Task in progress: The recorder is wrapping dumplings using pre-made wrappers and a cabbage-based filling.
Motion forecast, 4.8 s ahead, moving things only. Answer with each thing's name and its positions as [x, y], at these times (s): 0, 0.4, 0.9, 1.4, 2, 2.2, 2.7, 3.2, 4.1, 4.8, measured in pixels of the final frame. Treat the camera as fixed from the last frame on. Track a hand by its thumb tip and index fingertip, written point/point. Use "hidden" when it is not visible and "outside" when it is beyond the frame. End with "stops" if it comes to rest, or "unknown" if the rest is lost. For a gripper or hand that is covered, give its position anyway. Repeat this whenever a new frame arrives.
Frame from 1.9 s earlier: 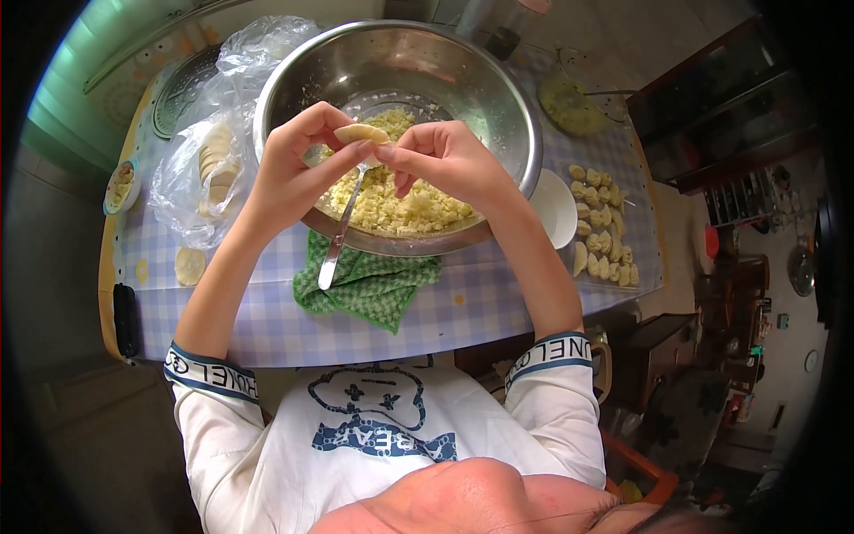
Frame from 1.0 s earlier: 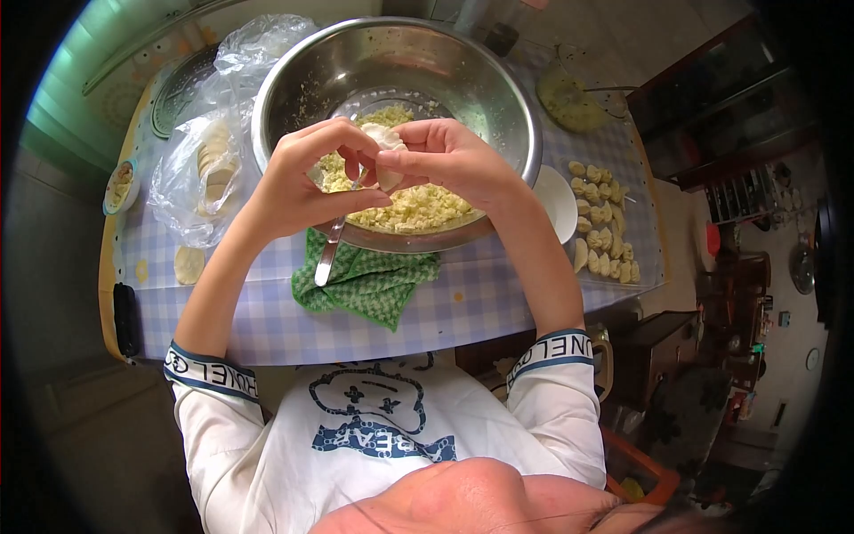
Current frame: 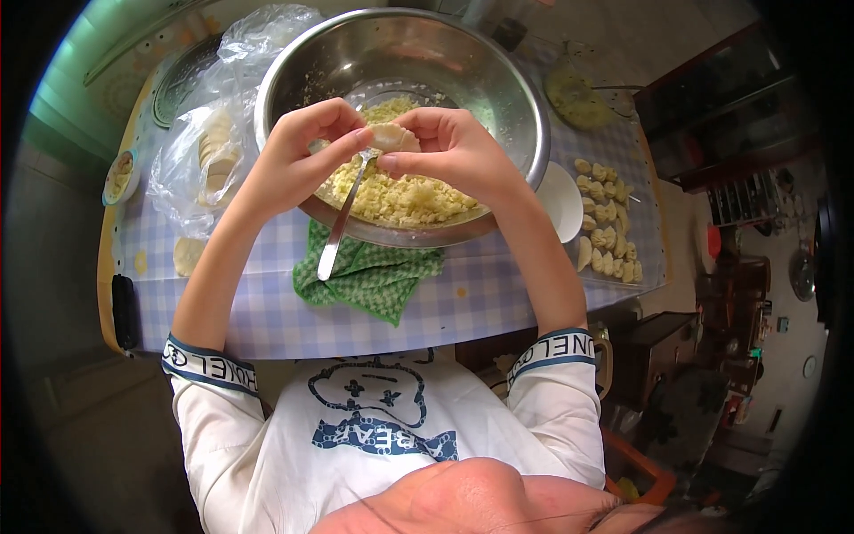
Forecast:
right hand: [386, 164]/[382, 144] [389, 153]/[385, 136] [388, 143]/[385, 134] [390, 153]/[384, 134] [389, 156]/[383, 127] stops

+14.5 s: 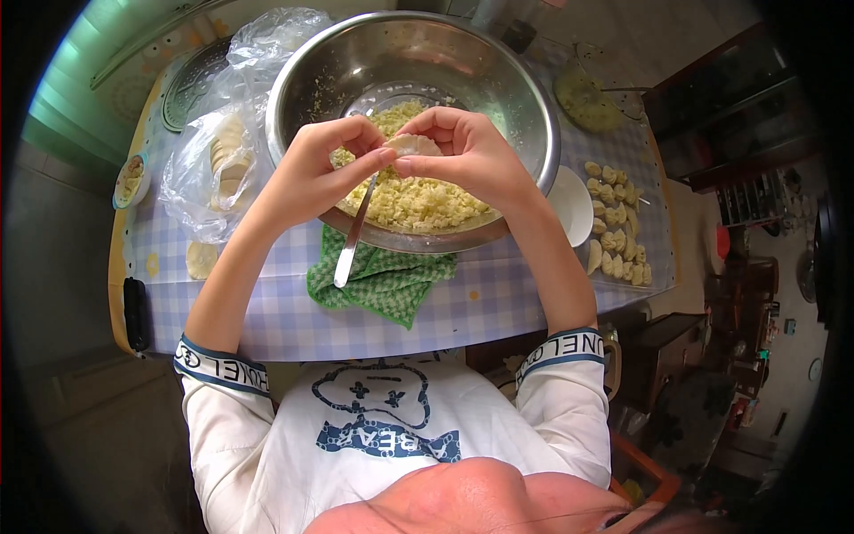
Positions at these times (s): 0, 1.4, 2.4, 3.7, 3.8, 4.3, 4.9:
right hand: [401, 166]/[400, 139] [402, 148]/[398, 146] [405, 144]/[403, 149] [402, 153]/[407, 154] [402, 153]/[407, 155] [400, 153]/[403, 151] [400, 161]/[403, 153]

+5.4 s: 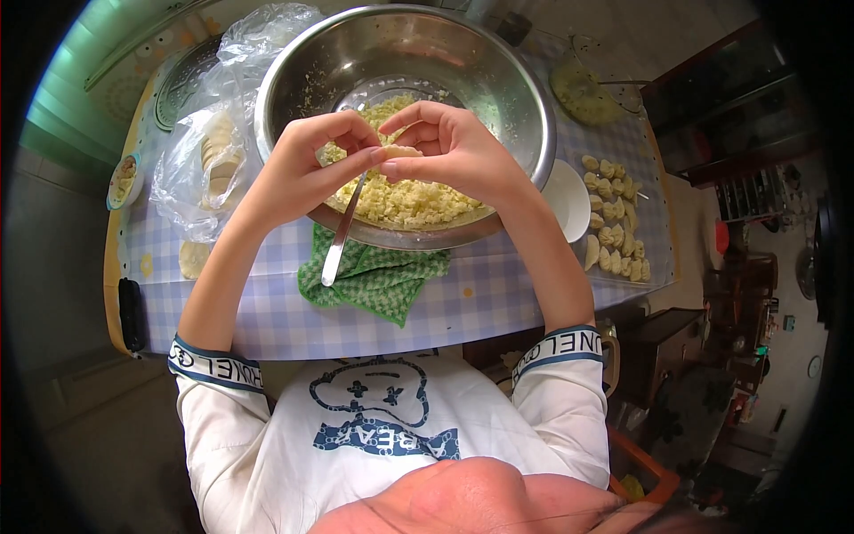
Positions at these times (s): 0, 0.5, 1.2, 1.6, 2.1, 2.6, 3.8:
right hand: [389, 168]/[385, 134] [389, 170]/[383, 137] [389, 169]/[382, 139] [387, 170]/[384, 156] [388, 172]/[383, 152] [388, 173]/[383, 150] [389, 167]/[381, 140]

